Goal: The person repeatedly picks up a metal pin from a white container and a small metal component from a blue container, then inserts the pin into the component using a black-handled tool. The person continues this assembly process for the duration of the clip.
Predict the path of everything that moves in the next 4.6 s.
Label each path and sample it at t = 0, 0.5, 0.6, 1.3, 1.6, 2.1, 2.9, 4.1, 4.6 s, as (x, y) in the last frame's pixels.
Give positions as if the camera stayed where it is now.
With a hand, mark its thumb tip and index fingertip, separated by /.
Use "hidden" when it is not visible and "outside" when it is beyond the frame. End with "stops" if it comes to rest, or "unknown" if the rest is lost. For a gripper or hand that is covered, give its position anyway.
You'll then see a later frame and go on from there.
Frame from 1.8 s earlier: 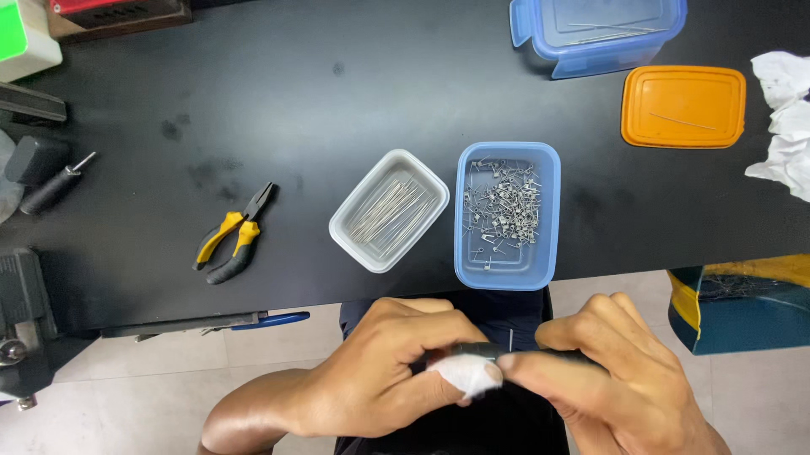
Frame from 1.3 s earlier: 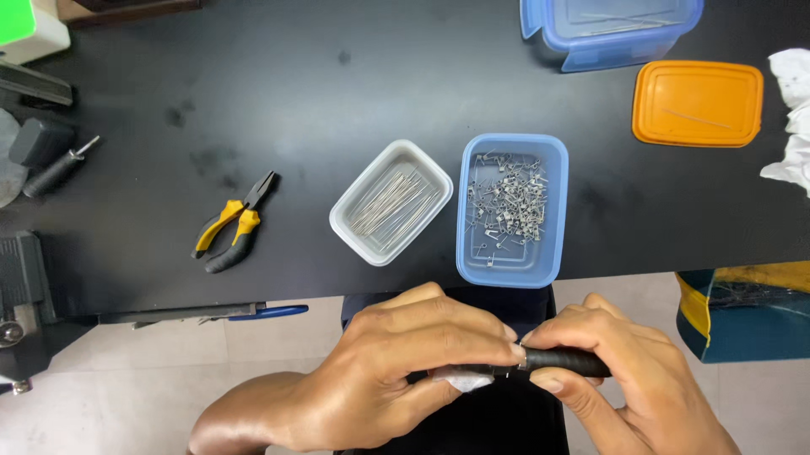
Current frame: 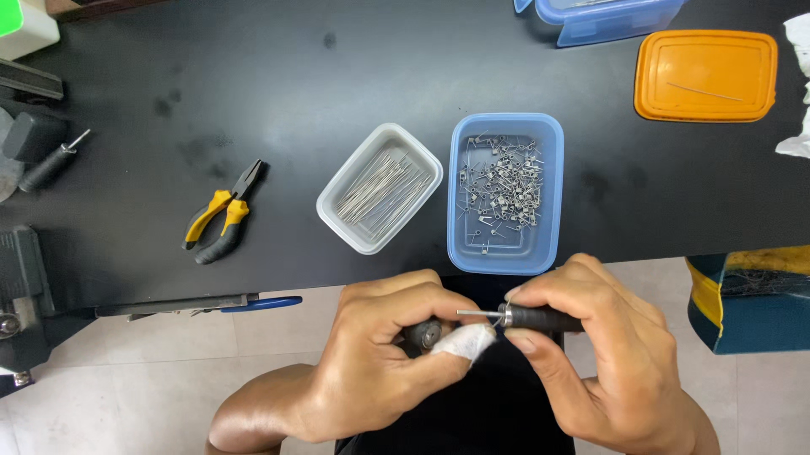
black-handled tool with thin metal tip: (538, 318) (551, 343) (556, 347) (559, 349) (572, 369) (579, 389) (579, 378) (531, 309) (530, 331)
black cylindrical wire-winding tool: (423, 335) (489, 334) (495, 340) (489, 355) (493, 359) (505, 378) (508, 385) (423, 315) (462, 343)
thin metal pin: (495, 324) (513, 302) (522, 290) (530, 404) (514, 327) (525, 352) hidden hidden hidden
left hand: (483, 331)/(479, 323) (477, 327)/(493, 294) (471, 320)/(480, 328) (477, 376)/(488, 335) (483, 395)/(489, 340) (488, 407)/(501, 353) (495, 379)/(526, 365) (475, 320)/(470, 312) (483, 370)/(497, 291)
right hand: (519, 332)/(523, 299) (505, 334)/(537, 320) (512, 318)/(544, 322) (539, 363)/(516, 313) (536, 398)/(501, 361) (521, 433)/(505, 374) (550, 387)/(551, 345) (508, 317)/(521, 283) (488, 331)/(516, 310)

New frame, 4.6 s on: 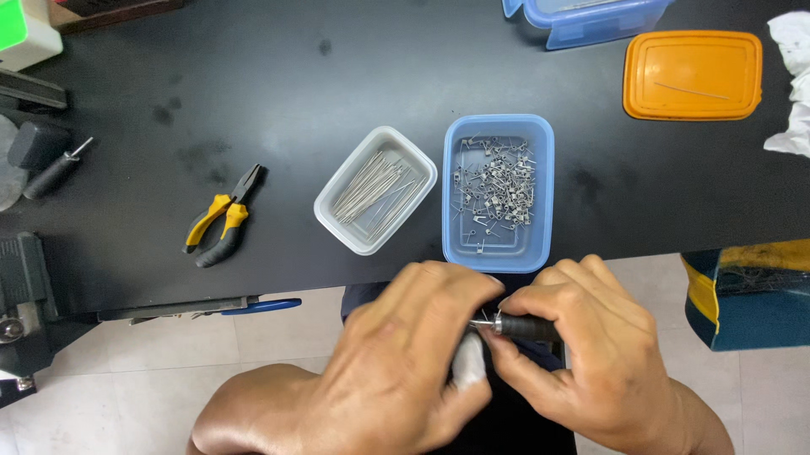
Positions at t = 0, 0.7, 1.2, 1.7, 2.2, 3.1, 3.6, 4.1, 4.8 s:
black-handled tool with thin metal tip: (525, 327) (531, 355) (557, 354) (537, 354) (543, 367) (622, 268) (574, 252) (546, 260) (538, 266)
black cylindrical wire-winding tool: (458, 339) (500, 365) (474, 357) (483, 352) (502, 374) (406, 259) hidden hidden hidden
thin metal pin: (485, 315) hidden hidden (516, 387) hidden hidden hidden hidden hidden
left hand: (479, 365)/(492, 287) (481, 389)/(493, 338) (478, 374)/(491, 324) (473, 395)/(497, 362) (489, 383)/(513, 343) (422, 279)/(428, 245) (371, 199)/(367, 198) (378, 200)/(362, 192) (390, 208)/(374, 197)
right hand: (484, 328)/(512, 307) (532, 363)/(488, 314) (533, 367)/(487, 322) (538, 364)/(494, 310) (547, 369)/(510, 310) (582, 282)/(589, 262) (546, 254)/(558, 235) (521, 267)/(531, 241) (516, 276)/(528, 246)

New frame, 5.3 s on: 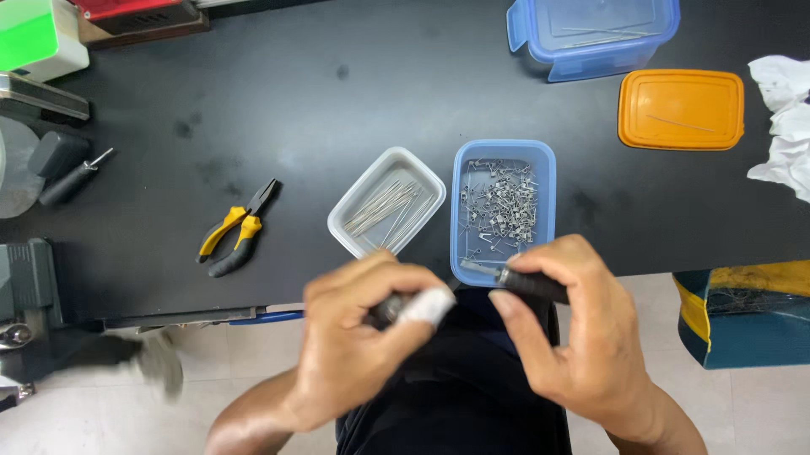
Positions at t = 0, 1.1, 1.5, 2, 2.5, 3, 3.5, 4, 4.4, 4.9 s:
black-handled tool with thin metal tip: (529, 283) (553, 361) (532, 374) (529, 373) (549, 384) (563, 375) (558, 367) (584, 277) (545, 272) (543, 277)
black cylindrical wire-winding tool: (390, 307) (492, 355) (477, 374) (499, 375) (485, 384) (476, 384) (477, 377) (420, 330) (385, 301) (398, 316)
thin metal pin: hidden (523, 313) (515, 344) (502, 394) hidden hidden hidden hidden hidden hidden
left hand: (439, 287)/(437, 284) (467, 343)/(480, 331) (474, 419)/(496, 392) (469, 390)/(498, 346) (472, 396)/(495, 345) (485, 413)/(497, 357) (476, 367)/(505, 357) (379, 225)/(372, 208) (422, 262)/(416, 264) (364, 226)/(383, 221)
right hand: (507, 291)/(521, 263) (506, 343)/(537, 336) (524, 377)/(488, 304) (531, 379)/(494, 318) (529, 416)/(492, 350) (545, 414)/(493, 354) (531, 376)/(523, 345) (557, 276)/(565, 260) (517, 279)/(527, 253) (517, 286)/(531, 256)

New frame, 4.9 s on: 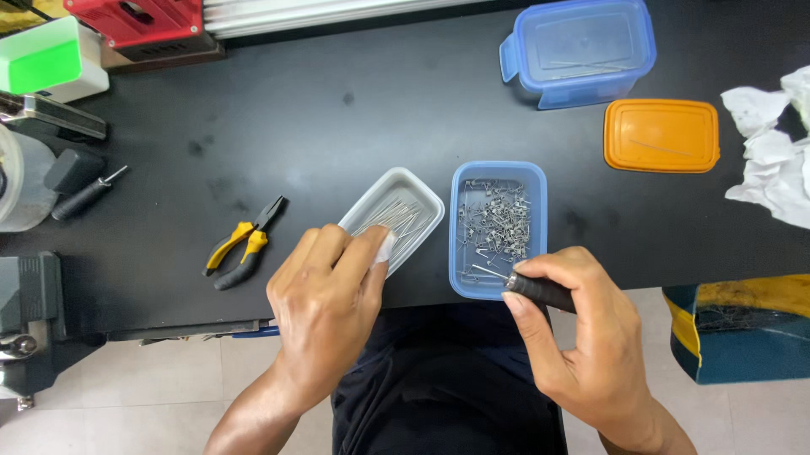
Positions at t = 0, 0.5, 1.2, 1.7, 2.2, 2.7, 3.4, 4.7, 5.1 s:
black-handled tool with thin metal tip: (538, 289) (508, 330) (514, 365) (539, 356) (515, 379) (542, 390) (529, 377) (547, 283) (553, 299)
black cylindrical wire-winding tool: (400, 327) (413, 341) (458, 372) (480, 362) (462, 371) (473, 394) (478, 374) hidden (404, 350)
thin metal pin: hidden (471, 331) (497, 334) (513, 336) (477, 333) (517, 421) hidden hidden hidden
left hand: (369, 241)/(387, 236) (463, 343)/(458, 341) (468, 400)/(487, 331) (476, 377)/(480, 347) (458, 378)/(455, 380) (464, 421)/(469, 386) (480, 396)/(493, 343) (398, 250)/(392, 246) (457, 330)/(452, 335)
right hand: (514, 298)/(526, 270) (488, 335)/(492, 307) (480, 367)/(501, 349) (515, 364)/(520, 324) (504, 385)/(485, 356) (528, 407)/(502, 355) (528, 385)/(489, 342) (527, 289)/(531, 270) (521, 307)/(545, 276)

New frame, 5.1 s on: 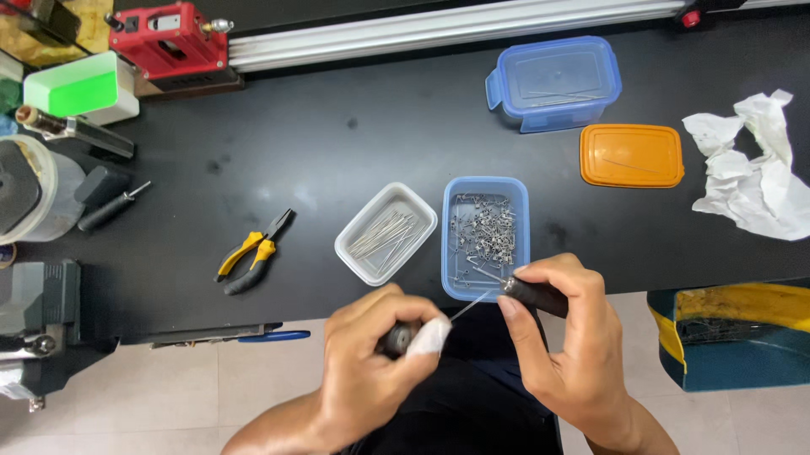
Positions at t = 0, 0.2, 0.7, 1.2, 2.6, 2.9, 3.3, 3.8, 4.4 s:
black-handled tool with thin metal tip: (533, 294) (524, 321) (519, 363) (536, 363) (511, 371) (532, 377) (532, 379) (533, 366) (542, 284)
black cylindrical wire-winding tool: (397, 340) (416, 364) (445, 365) (483, 359) (476, 379) (463, 381) (467, 376) (458, 359) hidden
thin metal pin: (470, 306) (478, 328) (494, 324) (509, 321) (484, 391) (483, 351) (487, 362) (488, 369) hidden
left hand: (445, 322)/(441, 327) (457, 337)/(452, 340) (462, 383)/(473, 329) (465, 335)/(478, 313) (455, 384)/(474, 353) (454, 392)/(458, 373) (468, 391)/(467, 393) (459, 371)/(476, 340) (380, 246)/(379, 248)
right hand: (504, 303)/(524, 274) (502, 328)/(517, 299) (480, 362)/(508, 343) (501, 348)/(522, 344) (509, 379)/(477, 332) (519, 399)/(480, 370) (514, 412)/(484, 381) (518, 375)/(512, 343) (519, 289)/(526, 271)

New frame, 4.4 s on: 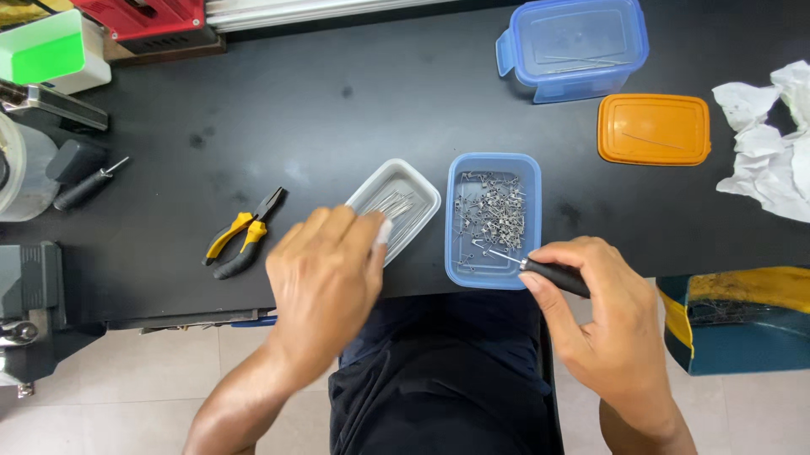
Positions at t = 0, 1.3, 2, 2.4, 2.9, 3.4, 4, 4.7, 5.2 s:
black-handled tool with thin metal tip: (553, 274) (535, 350) (516, 365) (527, 370) (529, 382) (556, 384) (575, 273) (527, 277) (526, 271)
black cylindrical wire-winding tool: hidden (474, 351) (469, 357) (481, 380) (492, 388) (477, 386) hidden hidden hidden
left hand: (380, 231)/(379, 233) (470, 367)/(478, 339) (459, 387)/(480, 359) (462, 389)/(482, 351) (474, 394)/(494, 363) (488, 402)/(504, 364) (380, 235)/(380, 206) (394, 227)/(383, 224) (383, 226)/(368, 216)
right hand: (529, 279)/(537, 260) (505, 348)/(516, 316) (514, 374)/(475, 317) (517, 378)/(492, 329) (529, 393)/(495, 328) (534, 394)/(529, 357) (555, 276)/(560, 257) (505, 286)/(514, 257) (504, 278)/(514, 253)

